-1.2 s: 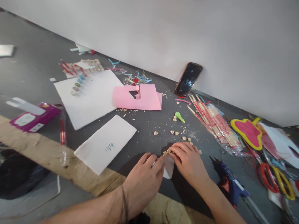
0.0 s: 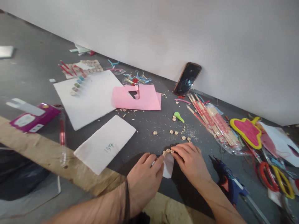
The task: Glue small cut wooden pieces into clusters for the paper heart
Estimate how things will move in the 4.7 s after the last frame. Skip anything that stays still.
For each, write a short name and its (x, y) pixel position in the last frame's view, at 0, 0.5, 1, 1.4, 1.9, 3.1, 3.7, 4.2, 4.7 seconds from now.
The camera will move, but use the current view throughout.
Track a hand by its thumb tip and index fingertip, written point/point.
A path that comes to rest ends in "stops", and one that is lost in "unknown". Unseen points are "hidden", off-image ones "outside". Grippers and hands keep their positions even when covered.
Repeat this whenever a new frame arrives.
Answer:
small wooden flower-shaped cluster: hidden hidden (183, 153) (178, 154) (174, 154) (175, 154) hidden hidden hidden
right hand: (173, 151)/(171, 149) (173, 153)/(171, 150) (187, 152)/(183, 149) (181, 154)/(179, 152) (175, 154)/(174, 153) (172, 153)/(171, 147) (170, 152)/(167, 150) (168, 154)/(163, 151) (169, 154)/(164, 150)

